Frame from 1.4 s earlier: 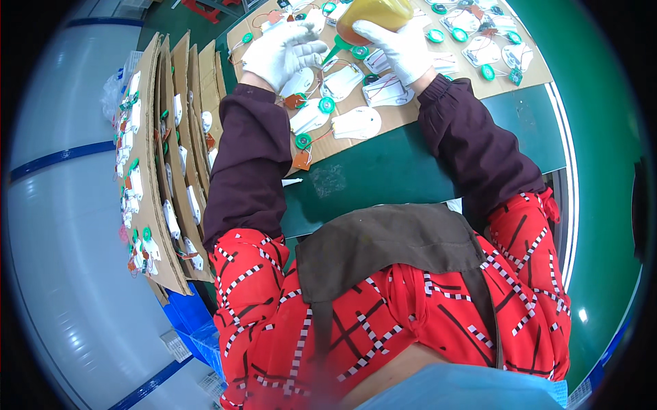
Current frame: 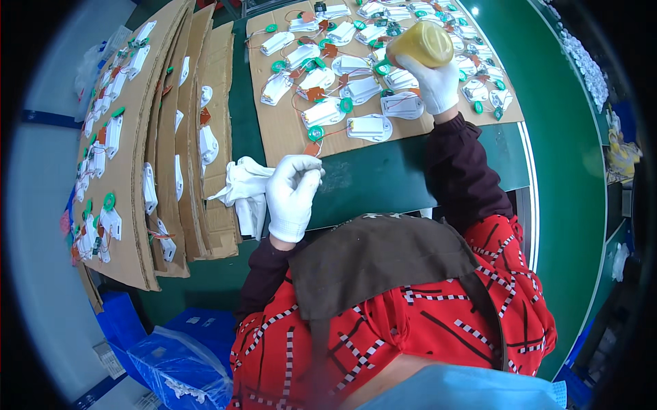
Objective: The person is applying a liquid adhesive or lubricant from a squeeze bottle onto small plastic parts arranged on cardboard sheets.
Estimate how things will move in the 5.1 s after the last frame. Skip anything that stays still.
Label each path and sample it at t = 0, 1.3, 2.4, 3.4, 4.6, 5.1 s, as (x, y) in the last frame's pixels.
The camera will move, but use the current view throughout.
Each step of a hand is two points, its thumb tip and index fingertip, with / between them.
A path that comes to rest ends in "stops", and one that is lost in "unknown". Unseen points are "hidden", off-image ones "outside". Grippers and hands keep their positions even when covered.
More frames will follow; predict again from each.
yellow squeeze bottle with green nozzle: (419, 46) (439, 51) (481, 61) (464, 66) (432, 59) (431, 59)
left hand: (314, 171)/(315, 164) (341, 70)/(340, 66) (371, 59)/(372, 59) (387, 65)/(381, 61) (366, 73)/(361, 66) (373, 76)/(370, 68)
right hand: (399, 58)/(414, 38) (431, 53)/(438, 39) (494, 62)/(482, 44) (471, 59)/(470, 46) (422, 58)/(429, 33) (412, 69)/(417, 36)

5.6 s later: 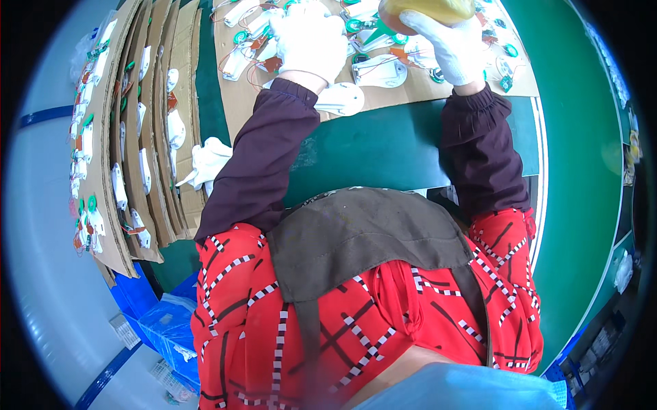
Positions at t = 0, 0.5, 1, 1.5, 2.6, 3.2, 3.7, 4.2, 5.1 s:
yellow squeeze bottle with green nozzle: (422, 11) (422, 7) (430, 7) (432, 10) (430, 12) (464, 4) (501, 17) (492, 23) (431, 24)
left hand: (342, 37)/(336, 32) (341, 36)/(333, 33) (342, 36)/(334, 33) (342, 38)/(333, 35) (336, 39)/(330, 27) (344, 41)/(335, 24) (368, 70)/(364, 60) (386, 73)/(376, 64) (358, 63)/(358, 61)
right hand: (402, 18)/outside (403, 12)/outside (435, 11)/outside (420, 10)/outside (412, 16)/outside (470, 5)/outside (527, 12)/outside (523, 10)/outside (443, 9)/outside

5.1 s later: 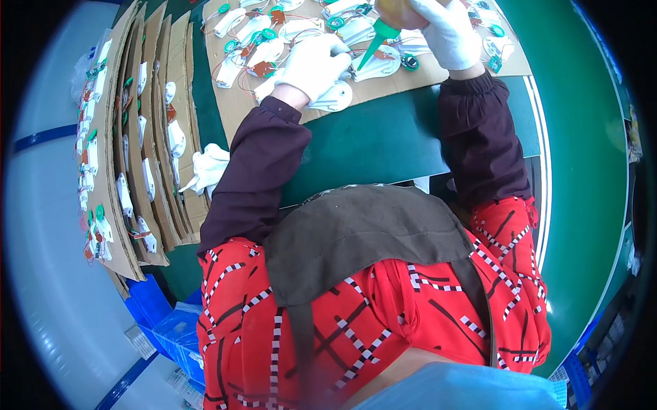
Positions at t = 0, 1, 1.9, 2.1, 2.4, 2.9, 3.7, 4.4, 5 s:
yellow squeeze bottle with green nozzle: (407, 10) (400, 14) (399, 19) (398, 20) (395, 20) (401, 17) (395, 16) (508, 2) (531, 44)
left hand: (345, 59)/(345, 57) (343, 63)/(340, 59) (341, 66)/(337, 62) (340, 65)/(336, 61) (337, 65)/(335, 60) (339, 65)/(335, 61) (339, 64)/(336, 61) (338, 67)/(334, 60) (405, 43)/(403, 38)
right hand: outside (386, 12)/outside (379, 33)/outside (378, 36)/outside (380, 34)/outside (392, 30)/(390, 3) (378, 22)/outside (533, 1)/outside (551, 52)/(530, 27)

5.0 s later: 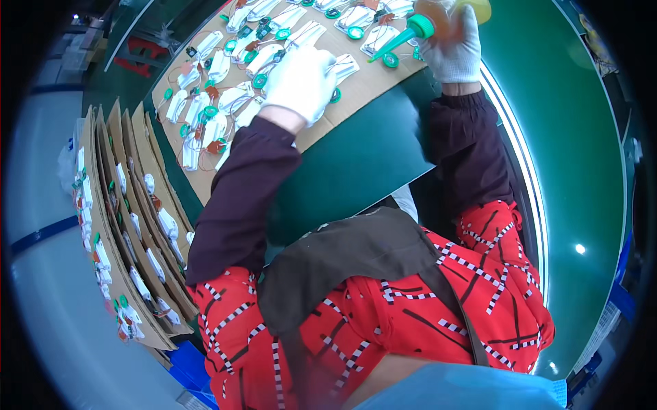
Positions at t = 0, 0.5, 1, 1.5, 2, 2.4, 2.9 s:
yellow squeeze bottle with green nozzle: (449, 14) (449, 23) (440, 22) (420, 27) (415, 29) (410, 34) (421, 31)
left hand: (330, 73)/(327, 68) (332, 70)/(328, 61) (336, 70)/(330, 64) (339, 50)/(332, 46) (354, 63)/(332, 50) stops
right hand: (472, 12)/outside (459, 19)/(436, 11) (447, 17)/(423, 8) (407, 31)/(420, 9) (393, 41)/(408, 12) (388, 56)/(410, 10) (403, 46)/(416, 18)

